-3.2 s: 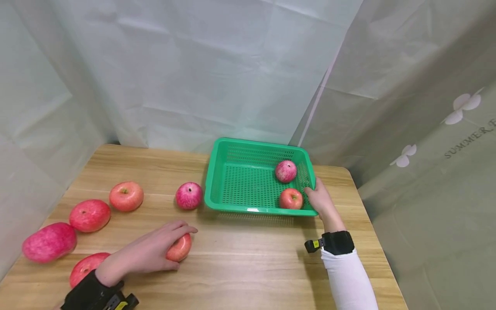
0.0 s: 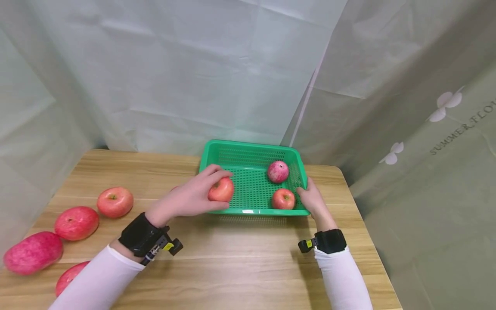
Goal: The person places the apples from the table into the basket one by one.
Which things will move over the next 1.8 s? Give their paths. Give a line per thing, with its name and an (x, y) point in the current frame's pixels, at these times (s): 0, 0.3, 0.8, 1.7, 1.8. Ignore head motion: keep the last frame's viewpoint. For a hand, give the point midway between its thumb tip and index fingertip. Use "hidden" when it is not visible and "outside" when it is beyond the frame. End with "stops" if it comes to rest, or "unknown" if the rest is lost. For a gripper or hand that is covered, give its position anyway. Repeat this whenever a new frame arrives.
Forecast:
orange-red apple: (220, 189) (231, 187) (238, 184) (254, 180) (256, 180)
left hand: (223, 192) (233, 189) (240, 187) (252, 184) (254, 184)

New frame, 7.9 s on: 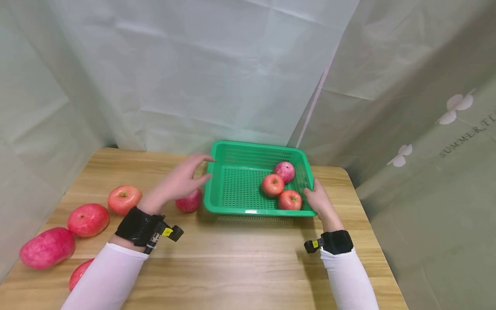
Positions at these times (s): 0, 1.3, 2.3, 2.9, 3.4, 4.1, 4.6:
mottled pink apple: (188, 201) (190, 196) (190, 197) (190, 196) (189, 195) (183, 185) (182, 168)
left hand: (203, 168) (192, 196) (190, 201) (189, 200) (186, 198) (181, 186) (179, 167)

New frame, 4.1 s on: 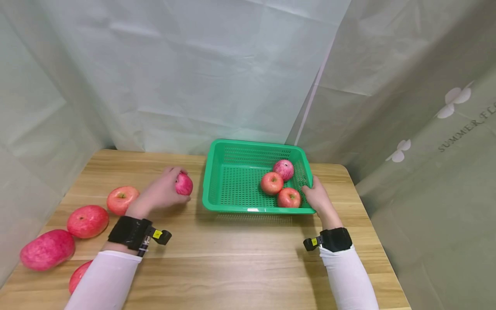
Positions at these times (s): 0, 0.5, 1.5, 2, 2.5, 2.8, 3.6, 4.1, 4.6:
mottled pink apple: (181, 184) (181, 167) (218, 162) (237, 166) (250, 172) (251, 168) (256, 163) (258, 164) (260, 167)
left hand: (179, 185) (178, 167) (216, 161) (235, 166) (248, 173) (248, 168) (250, 165) stops

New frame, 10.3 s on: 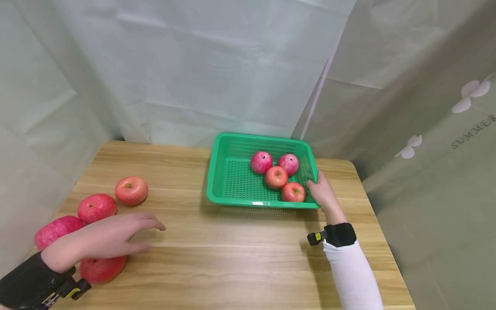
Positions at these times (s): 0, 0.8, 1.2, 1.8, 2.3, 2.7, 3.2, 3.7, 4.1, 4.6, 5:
red apple: (103, 266) (103, 266) (103, 266) (107, 265) (109, 264) (115, 260) (129, 243) (151, 229) (166, 223) (195, 207) (222, 196)
left hand: (150, 244) (120, 272) (115, 276) (107, 276) (108, 273) (117, 269) (132, 248) (151, 233) (166, 226) (195, 210) (219, 200)

